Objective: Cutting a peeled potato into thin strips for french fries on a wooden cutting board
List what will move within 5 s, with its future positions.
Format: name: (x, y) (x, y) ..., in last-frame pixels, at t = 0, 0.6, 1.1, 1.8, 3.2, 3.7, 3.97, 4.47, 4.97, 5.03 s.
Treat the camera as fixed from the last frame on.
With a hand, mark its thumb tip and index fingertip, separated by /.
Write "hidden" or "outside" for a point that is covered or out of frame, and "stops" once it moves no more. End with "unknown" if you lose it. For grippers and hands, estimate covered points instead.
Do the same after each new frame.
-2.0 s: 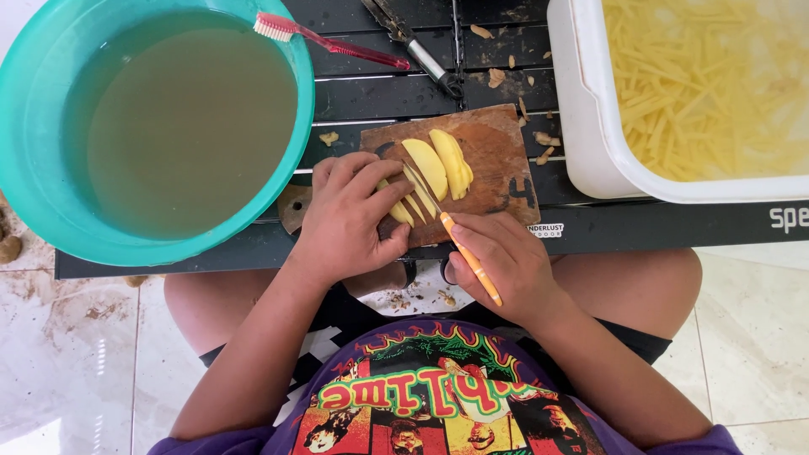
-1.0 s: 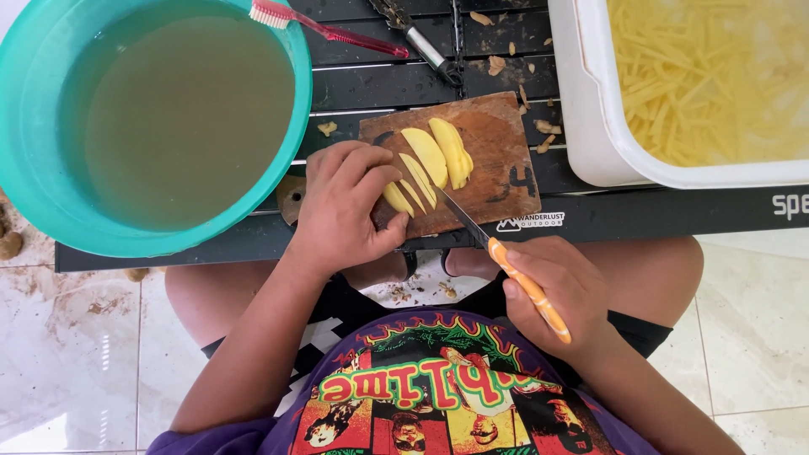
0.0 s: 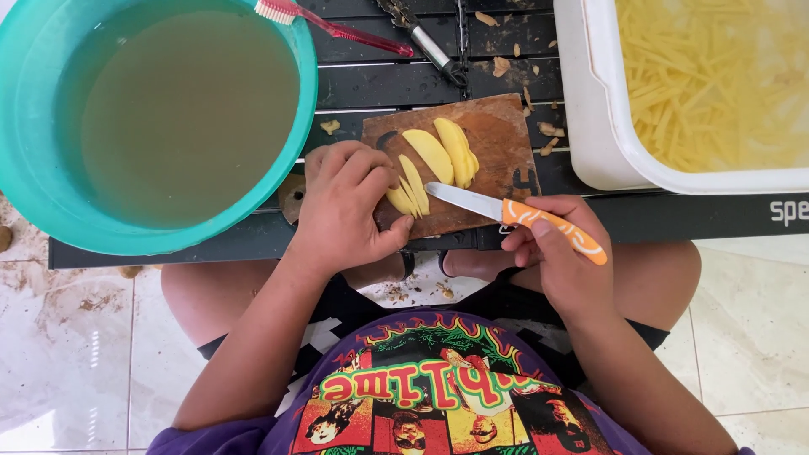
orange-handled paring knife: (513, 212) (495, 201) (514, 195) (510, 194) (514, 202) (508, 202) (513, 201) outside outside outside
bunch of potato strips: (411, 188) (410, 197) (425, 190) (422, 188) (425, 196) (420, 199) (427, 197) (759, 32) hidden hidden
narrow potato piece: (397, 200) (397, 200) (397, 200) (397, 200) (397, 200) (397, 200) (397, 200) (397, 200) (417, 205) (417, 206)
left hand: (422, 219)/(395, 190) (399, 217)/(395, 197) (399, 204)/(399, 192) (409, 194)/(409, 192) (420, 221)/(418, 185) (432, 240)/(422, 190) (424, 252)/(414, 189) (415, 228)/(410, 182) (409, 212)/(418, 193) (408, 211)/(417, 196)
right hand: (540, 219)/(530, 204) (519, 200)/(507, 184) (549, 196)/(533, 182) (546, 196)/(530, 180) (546, 205)/(532, 186) (542, 204)/(527, 187) (551, 202)/(532, 185) outside outside outside

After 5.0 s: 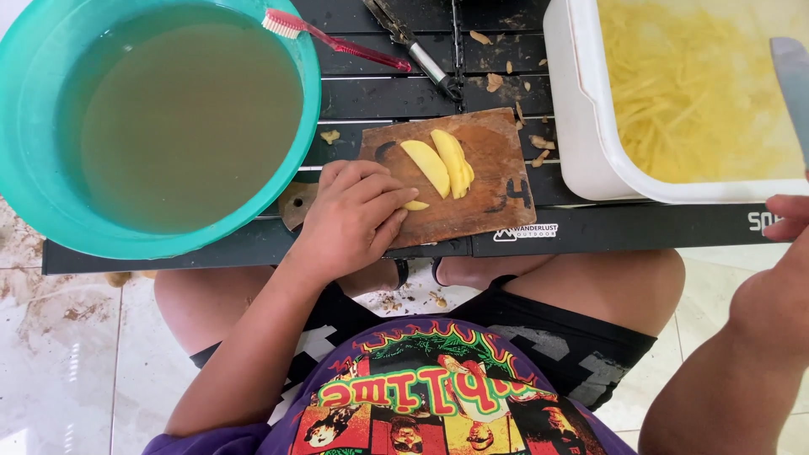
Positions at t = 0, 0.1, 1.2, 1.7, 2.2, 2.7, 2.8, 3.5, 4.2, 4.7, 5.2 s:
orange-handled paring knife: (801, 114) (793, 166) (466, 251) (466, 249) (458, 248) (444, 238) (445, 237) (452, 239) (465, 251) (453, 247) (450, 249)
left hand: (402, 214)/(412, 195) (402, 213)/(411, 198) (417, 197)/(417, 195) (413, 194)/(413, 194) (410, 193)/(412, 195) (413, 195)/(409, 192) (413, 197)/(410, 192) stops
right hand: outside/(805, 182) outside/(795, 194) (470, 279)/(472, 258) (468, 277)/(475, 254) (458, 279)/(464, 259) (439, 265)/(444, 243) (438, 267)/(444, 246) (449, 267)/(455, 245) (463, 279)/(468, 258) (450, 277)/(458, 249) (446, 280)/(455, 254)

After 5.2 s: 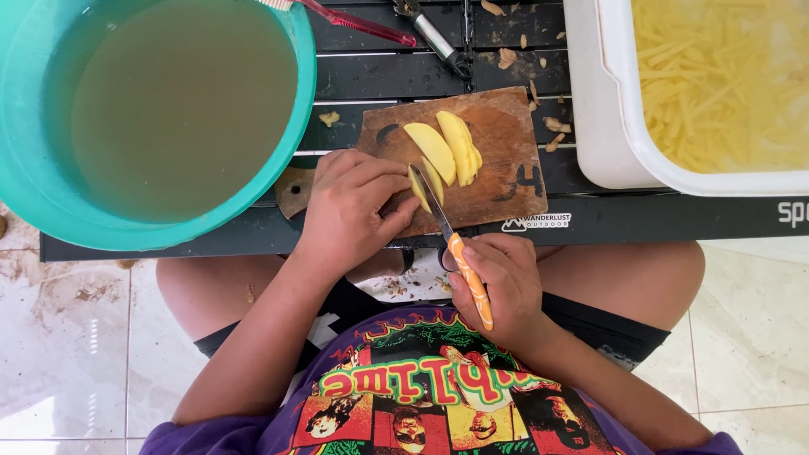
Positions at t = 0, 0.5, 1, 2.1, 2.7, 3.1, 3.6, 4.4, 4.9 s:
orange-handled paring knife: (454, 241) (452, 239) (447, 243) (446, 263) (463, 264) (507, 241) (497, 253) (512, 219) (800, 184)
narrow potato piece: (423, 187) (424, 187) (423, 186) (421, 193) (419, 196) (419, 196) (417, 192) (422, 193) (704, 67)
left hand: (418, 193)/(412, 187) (417, 193)/(412, 186) (416, 193)/(410, 188) (408, 216)/(422, 189) (418, 197)/(405, 196) (407, 193)/(403, 197) (411, 191)/(406, 183) (415, 197)/(399, 198) (415, 165)/(424, 136)
right hand: (449, 274)/(459, 248) (447, 273)/(458, 245) (442, 271)/(446, 248) (452, 292)/(441, 279) (469, 292)/(461, 277) (521, 270)/(523, 245) (504, 279)/(508, 256) (540, 231)/(535, 209) (806, 233)/(802, 201)

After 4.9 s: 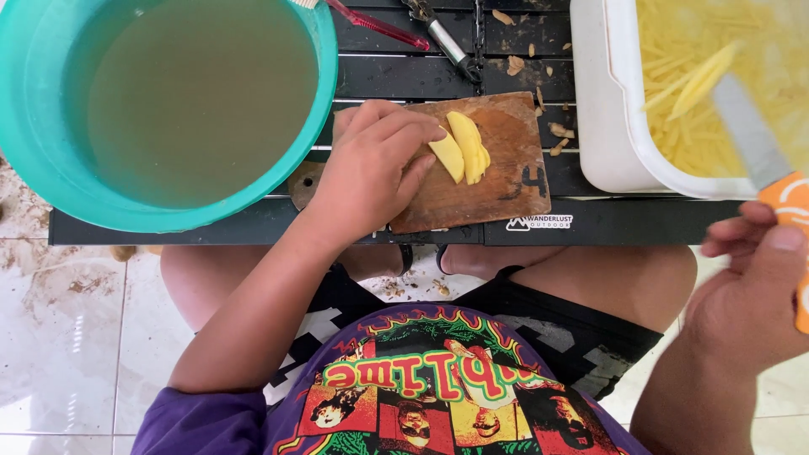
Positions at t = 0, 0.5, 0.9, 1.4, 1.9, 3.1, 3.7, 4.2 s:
orange-handled paring knife: (786, 192) (741, 214) (704, 232) (539, 220) (507, 223) (458, 179) (464, 214) (515, 269)
half-moon potato slice: (447, 155) (447, 161) (440, 181) (441, 178) (437, 177) (432, 171) (436, 172) (439, 173)
left hand: (427, 161)/(439, 133) (428, 155)/(445, 139) (426, 170)/(435, 158) (430, 158)/(432, 166) (426, 162)/(422, 171) (437, 194)/(422, 176) (433, 190)/(422, 177) (429, 189)/(419, 176)

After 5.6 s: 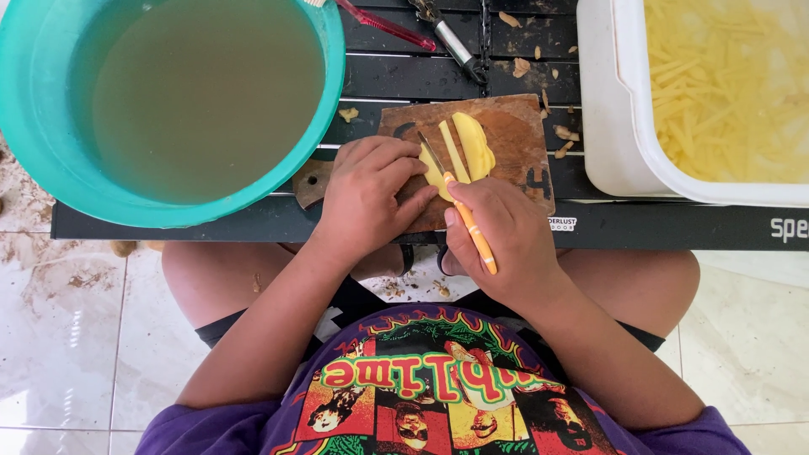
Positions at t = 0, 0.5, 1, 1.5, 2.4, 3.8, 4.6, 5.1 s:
orange-handled paring knife: (454, 192) (489, 255) (495, 232) (489, 222) (455, 207) (496, 243) (479, 211) (473, 205)
right hand: (447, 216)/(447, 187) (491, 290)/(486, 263) (503, 255)/(502, 229) (485, 246)/(490, 219) (451, 233)/(453, 206) (498, 275)/(502, 246) (477, 242)/(482, 211) (472, 236)/(476, 205)

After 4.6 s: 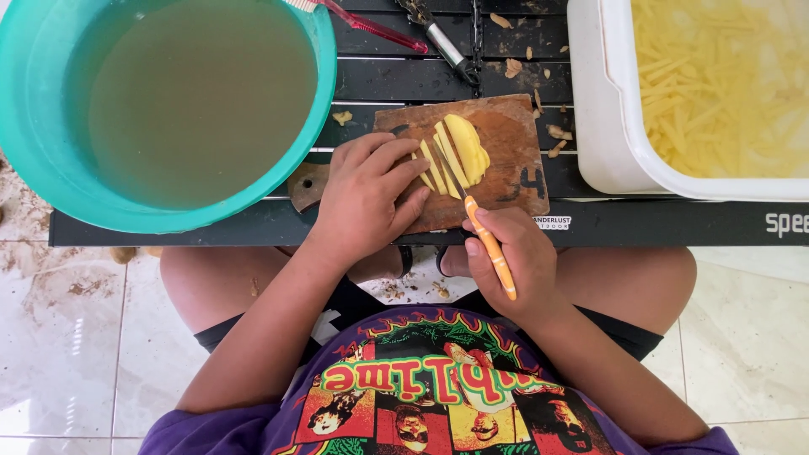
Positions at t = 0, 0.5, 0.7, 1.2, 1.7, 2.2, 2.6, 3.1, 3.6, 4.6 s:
orange-handled paring knife: (473, 210) (466, 204) (461, 205) (465, 207) (465, 209) (465, 216) (475, 245) (522, 272) (494, 243) (470, 232)
left hand: (431, 186)/(428, 164) (427, 185)/(428, 162) (425, 185)/(429, 161) (422, 175)/(423, 154) (420, 153)/(431, 147) (424, 149)/(422, 146) (422, 142)/(416, 142) (417, 156)/(421, 159) (403, 179)/(406, 168) (407, 195)/(402, 190)
right hand: (471, 240)/(476, 210) (466, 234)/(469, 204) (459, 232)/(461, 205) (465, 239)/(463, 211) (461, 240)/(465, 211) (462, 249)/(465, 219) (474, 278)/(475, 251) (521, 300)/(537, 280) (495, 273)/(500, 246) (475, 261)/(475, 233)

